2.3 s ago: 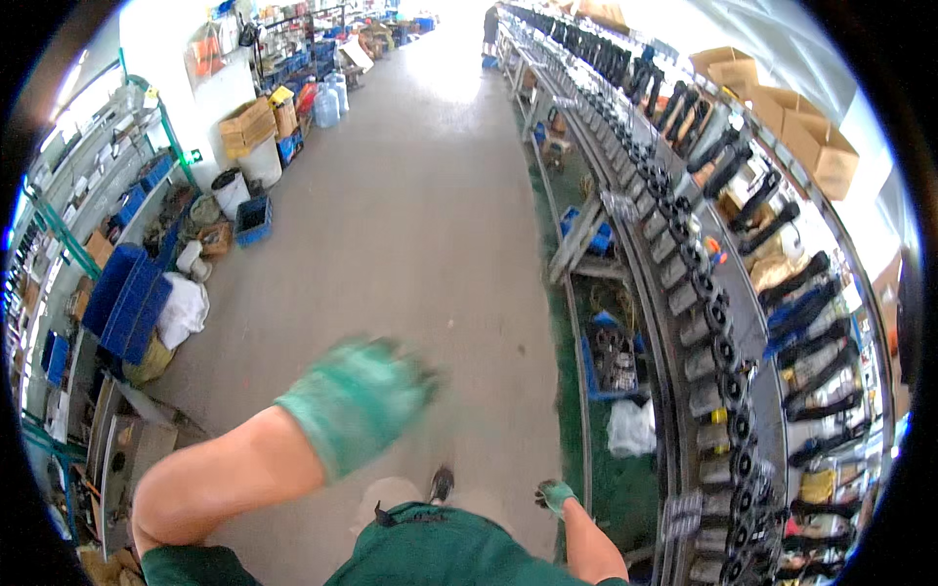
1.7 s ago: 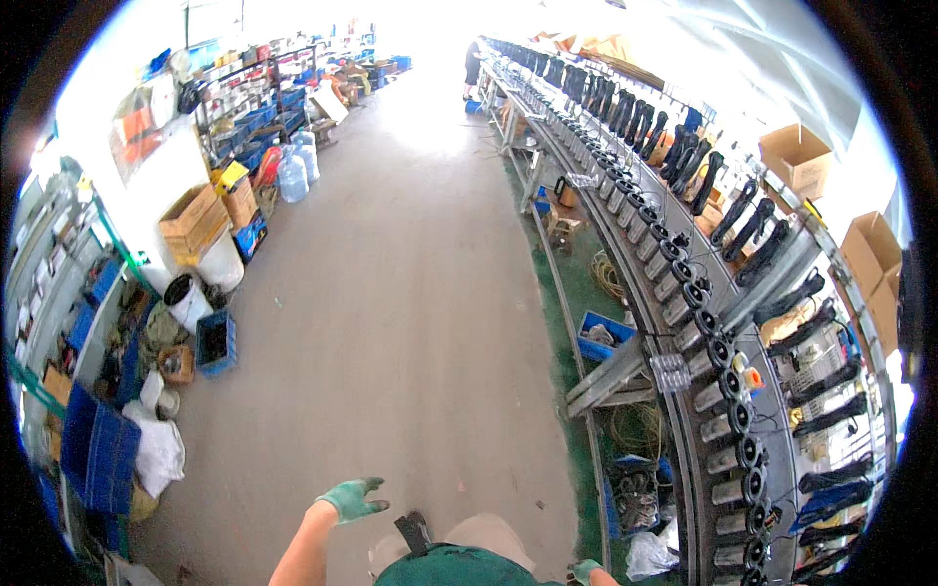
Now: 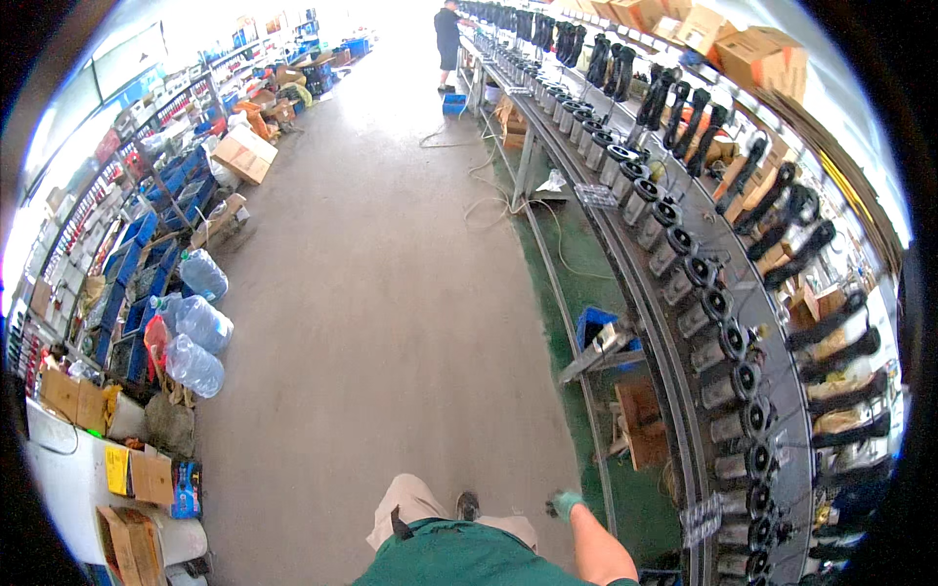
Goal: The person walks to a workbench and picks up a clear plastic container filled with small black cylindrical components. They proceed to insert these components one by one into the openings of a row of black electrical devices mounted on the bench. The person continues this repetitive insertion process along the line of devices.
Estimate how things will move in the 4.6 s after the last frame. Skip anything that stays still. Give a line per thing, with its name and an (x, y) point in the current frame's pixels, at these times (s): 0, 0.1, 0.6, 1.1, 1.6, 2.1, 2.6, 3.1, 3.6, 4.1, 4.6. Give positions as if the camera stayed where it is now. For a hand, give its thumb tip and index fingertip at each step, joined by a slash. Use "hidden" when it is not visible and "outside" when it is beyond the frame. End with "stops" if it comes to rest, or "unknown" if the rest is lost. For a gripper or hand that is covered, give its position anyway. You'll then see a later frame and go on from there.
left hand: (361, 568)/(355, 566) (360, 549)/(355, 549) (330, 293)/(328, 290) (338, 284)/(335, 291) (364, 183)/(361, 187) (397, 131)/(394, 134) (446, 99)/(445, 103) (470, 103)/(471, 104) (464, 89)/(469, 92) stops
right hand: (548, 498)/(545, 500) (534, 446)/(530, 448) (512, 355)/(510, 362) (475, 256)/(475, 262) (473, 204)/(474, 210) (470, 184)/(468, 189) (479, 138)/(478, 141) (473, 123)/(472, 127) (476, 92)/(479, 92) stops

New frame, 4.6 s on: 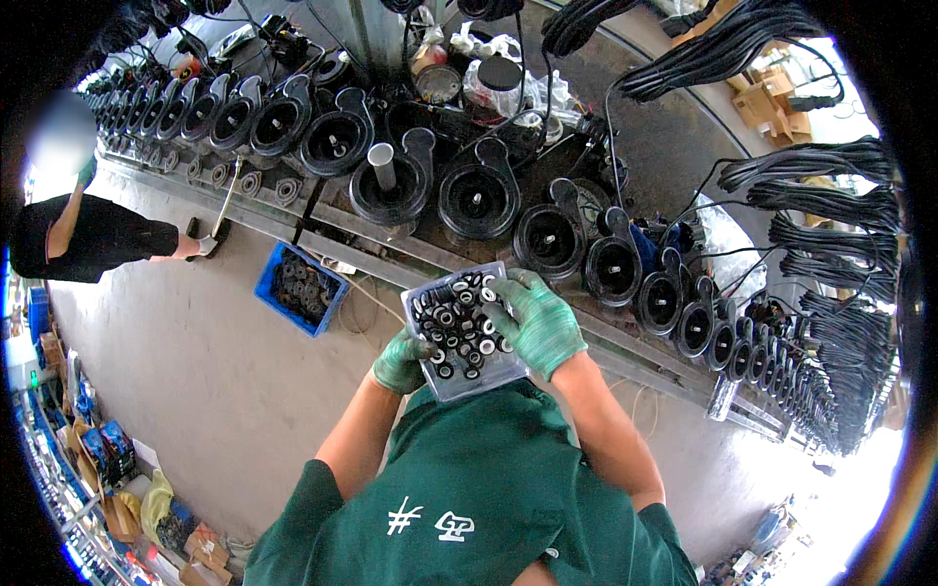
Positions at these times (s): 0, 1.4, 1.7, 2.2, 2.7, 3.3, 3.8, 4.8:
clear plastic container of small black components: (466, 331) (452, 313) (456, 316) (468, 317) (485, 313) (526, 316) (567, 330) (634, 348)
left hand: (436, 351)/(464, 306) (427, 332)/(455, 288) (427, 335)/(457, 292) (430, 333)/(459, 290) (444, 323)/(476, 283) (464, 323)/(490, 286) (491, 333)/(511, 293) (550, 344)/(563, 308)
right hand: (491, 312)/(496, 288) (477, 287)/(485, 268) (541, 246)/(543, 235) (562, 235)/(564, 228) (507, 295)/(508, 272) (520, 308)/(521, 285) (615, 275)/(619, 265) (602, 299)/(611, 290)

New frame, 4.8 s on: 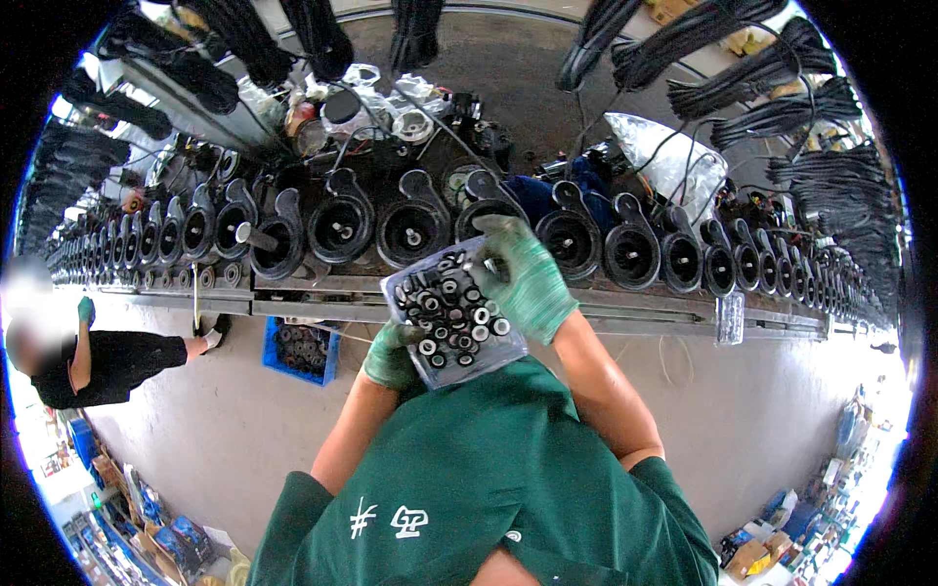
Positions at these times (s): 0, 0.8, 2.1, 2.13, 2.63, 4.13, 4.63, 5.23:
clear plastic container of small black components: (453, 312) (467, 312) (544, 315) (543, 317) (533, 334) (641, 330) (670, 333) (666, 339)
small black cylindrical component: hidden hidden (622, 282) (622, 282) (624, 254) (634, 255) stops
left hand: (423, 333)/(452, 291) (437, 335)/(461, 291) (524, 332)/(536, 299) (524, 333)/(536, 300) (511, 354)/(517, 313) (631, 352)/(625, 312) (667, 350)/(660, 312) (662, 360)/(651, 326)
right hand: (484, 266)/(488, 254) (569, 234)/(569, 220) (591, 284)/(594, 271) (601, 277)/(605, 266) (625, 265)/(622, 252) (693, 278)/(692, 263) (698, 341)/(699, 326) (709, 255)/(706, 243)

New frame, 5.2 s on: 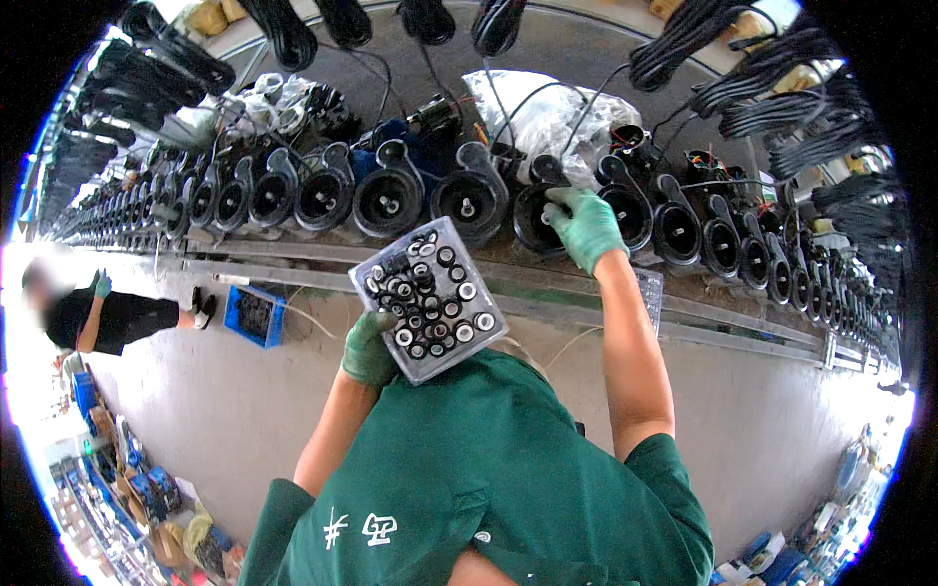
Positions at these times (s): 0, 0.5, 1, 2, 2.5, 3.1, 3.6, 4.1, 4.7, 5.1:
clear plastic container of small black components: (428, 299) (448, 309) (455, 337) (540, 344) (589, 325) (611, 317) (628, 318) (636, 323) (660, 320) (664, 323)
small black cylindrical component: hidden hidden hidden hidden hidden hidden (664, 255) (663, 230) (669, 236) (669, 236)
left hand: (393, 317)/(421, 284) (417, 323)/(444, 283) (425, 345)/(466, 310) (515, 372)/(523, 325) (575, 342)/(585, 301) (594, 335)/(604, 290) (614, 339)/(613, 298) (626, 344)/(619, 303) (652, 337)/(648, 297) (654, 341)/(648, 304)
right hand: (550, 208)/(552, 195) (455, 302)/(453, 270) (475, 329)/(472, 304) (605, 203)/(605, 198) (599, 318)/(592, 294) (628, 309)/(622, 292) (673, 262)/(671, 250) (667, 228)/(663, 216) (689, 297)/(683, 282) (703, 235)/(698, 227)

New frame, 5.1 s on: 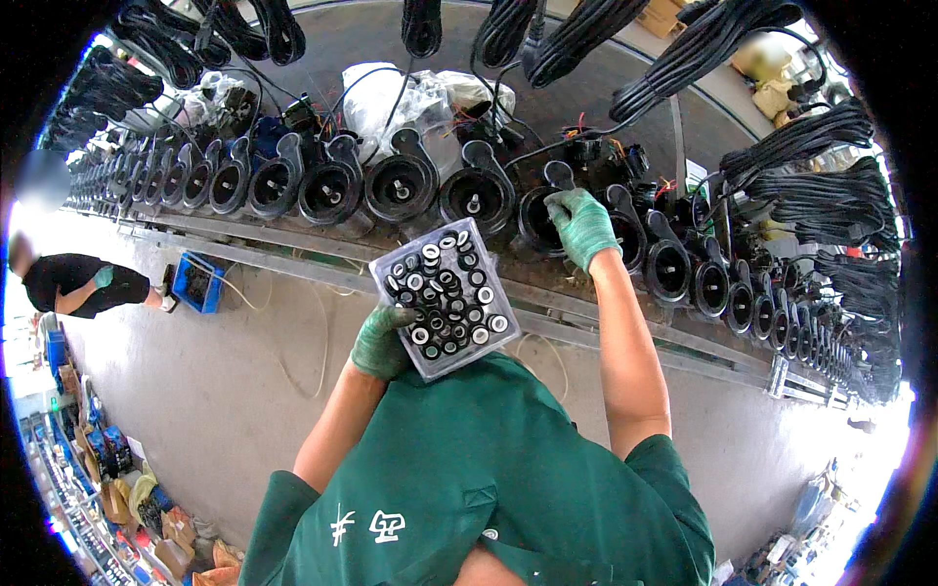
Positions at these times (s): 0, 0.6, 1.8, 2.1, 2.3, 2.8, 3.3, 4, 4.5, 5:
clear plastic container of small black components: (444, 299) (480, 313) (514, 327) (507, 329) (516, 339) (548, 348) (590, 350) (600, 345) (617, 348) (631, 353)
left hand: (408, 313)/(436, 278) (451, 325)/(475, 284) (488, 343)/(512, 303) (478, 341)/(511, 305) (490, 347)/(518, 312) (525, 359)/(543, 320) (578, 365)/(584, 326) (589, 362)/(591, 321) (606, 360)/(604, 320) (621, 364)/(620, 332)
right hand: (552, 210)/(550, 201) (481, 282)/(481, 262) (607, 245)/(616, 232) (576, 284)/(582, 266) (526, 323)/(523, 297) (550, 332)/(553, 313) (592, 325)/(594, 306) (656, 255)/(652, 245) (614, 333)/(607, 316) (709, 283)/(712, 274)

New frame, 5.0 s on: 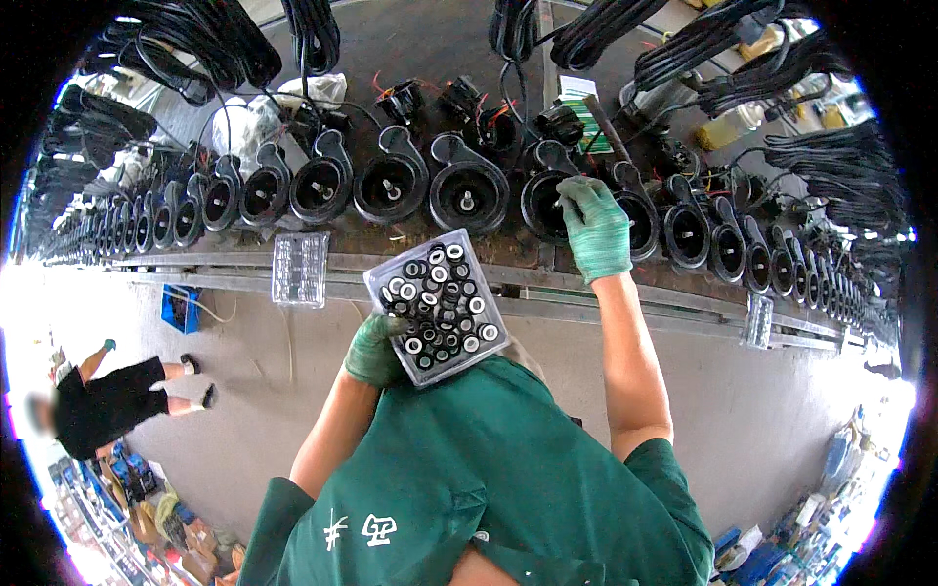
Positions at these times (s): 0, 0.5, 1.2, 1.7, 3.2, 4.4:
clear plastic container of small black components: (437, 308) (435, 315) (459, 334) (507, 318) (610, 311) (632, 334)
left hand: (402, 322)/(432, 285) (403, 333)/(431, 291) (427, 355)/(458, 301) (479, 342)/(497, 297) (602, 332)/(593, 292) (619, 352)/(615, 310)
right hand: (565, 201)/(561, 188) (571, 231)/(558, 210) (480, 299)/(483, 286) (629, 227)/(629, 213) (676, 239)/(679, 229) (729, 248)/(731, 239)

